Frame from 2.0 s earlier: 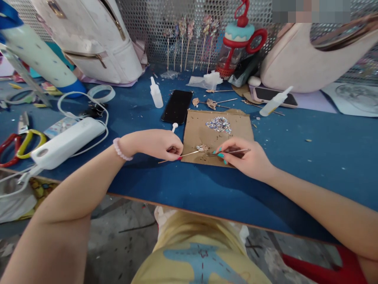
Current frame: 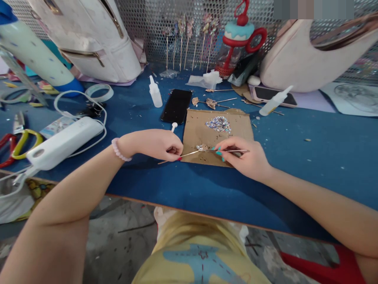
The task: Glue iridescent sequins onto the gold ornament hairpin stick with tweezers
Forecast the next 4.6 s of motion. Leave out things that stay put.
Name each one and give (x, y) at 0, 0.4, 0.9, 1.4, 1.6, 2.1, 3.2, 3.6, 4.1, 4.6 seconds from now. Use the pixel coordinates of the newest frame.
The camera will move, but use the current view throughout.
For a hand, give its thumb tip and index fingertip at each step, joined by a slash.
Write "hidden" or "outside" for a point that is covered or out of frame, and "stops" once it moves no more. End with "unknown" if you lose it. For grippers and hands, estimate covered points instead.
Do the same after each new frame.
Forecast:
metal tweezers: (229, 151) (228, 151) (228, 151) (231, 150) (240, 139) (238, 139) (229, 166) (228, 169) (229, 180) (229, 179)
left hand: (178, 156)/(169, 159) (178, 156)/(169, 158) (178, 156)/(168, 158) (178, 156)/(168, 158) (177, 155)/(168, 159) (178, 155)/(169, 158) (203, 168)/(197, 167) (198, 171)/(198, 173) (192, 174)/(199, 178) (196, 174)/(198, 174)
right hand: (220, 151)/(218, 152) (220, 152)/(218, 153) (220, 152)/(217, 153) (222, 150)/(222, 150) (229, 140)/(232, 141) (235, 135)/(236, 137) (217, 168)/(218, 168) (218, 174)/(218, 172) (220, 186)/(220, 185) (220, 185)/(220, 183)

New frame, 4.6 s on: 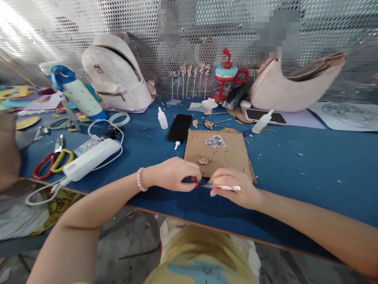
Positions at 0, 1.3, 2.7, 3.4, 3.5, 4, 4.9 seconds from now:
metal tweezers: (220, 187) (225, 181) (224, 181) (226, 180) (225, 180) (223, 182) (211, 181)
left hand: (194, 184)/(197, 185) (195, 175)/(199, 177) (197, 173)/(199, 176) (195, 171)/(200, 174) (195, 171)/(199, 174) (193, 171)/(197, 174) (192, 173)/(195, 175)
right hand: (212, 192)/(213, 191) (215, 184)/(217, 182) (214, 186)/(217, 182) (215, 182)/(217, 181) (215, 182)/(217, 181) (213, 186)/(216, 182) (214, 191)/(217, 186)

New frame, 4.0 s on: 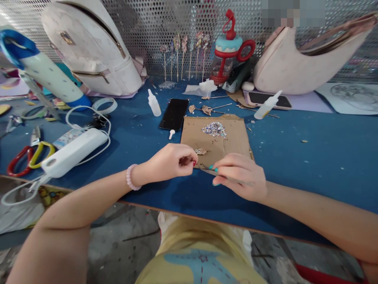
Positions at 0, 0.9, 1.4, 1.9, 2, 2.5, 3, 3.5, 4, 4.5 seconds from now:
metal tweezers: (223, 176) (209, 175) (227, 178) (229, 162) (228, 160) (229, 160) (227, 162) (225, 161) (241, 124) (239, 126)
left hand: (189, 164)/(194, 166) (188, 165)/(192, 167) (193, 157)/(194, 160) (195, 167)/(203, 164) (195, 166)/(203, 164) (194, 163)/(198, 164) (191, 164)/(195, 167) (186, 165)/(189, 168) (186, 158)/(183, 157) (185, 157)/(180, 157)
right hand: (212, 180)/(216, 176) (213, 186)/(216, 181) (216, 184)/(219, 179) (219, 165)/(218, 162) (218, 164)/(217, 161) (218, 163)/(217, 160) (217, 163)/(217, 164) (216, 163)/(214, 163) (234, 125)/(233, 126) (233, 126)/(231, 127)

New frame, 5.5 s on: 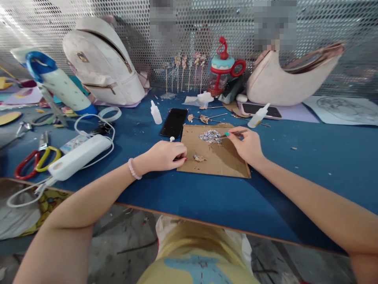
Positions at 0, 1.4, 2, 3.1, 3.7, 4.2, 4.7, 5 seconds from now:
left hand: (183, 158)/(180, 159) (184, 155)/(184, 155) (183, 155)/(182, 157) (183, 153)/(177, 157) (184, 153)/(179, 157) (179, 175)/(181, 157) unknown
right hand: (229, 134)/(227, 134) (228, 133)/(227, 134) (226, 137)/(224, 137) (225, 138)/(223, 138) (225, 139)/(223, 139) stops

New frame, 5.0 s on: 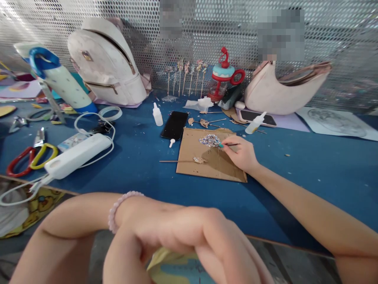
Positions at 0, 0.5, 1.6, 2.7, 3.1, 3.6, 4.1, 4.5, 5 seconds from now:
metal tweezers: (227, 144) (227, 145) (227, 147) (210, 172) (208, 172) (208, 173) (225, 164) (225, 159) (230, 143)
right hand: (223, 144)/(221, 145) (223, 144)/(220, 146) (222, 145)/(220, 147) (214, 179)/(216, 181) (211, 179)/(214, 181) (212, 176)/(212, 179) (216, 165)/(215, 167) (216, 159)/(216, 162) (223, 143)/(222, 145)

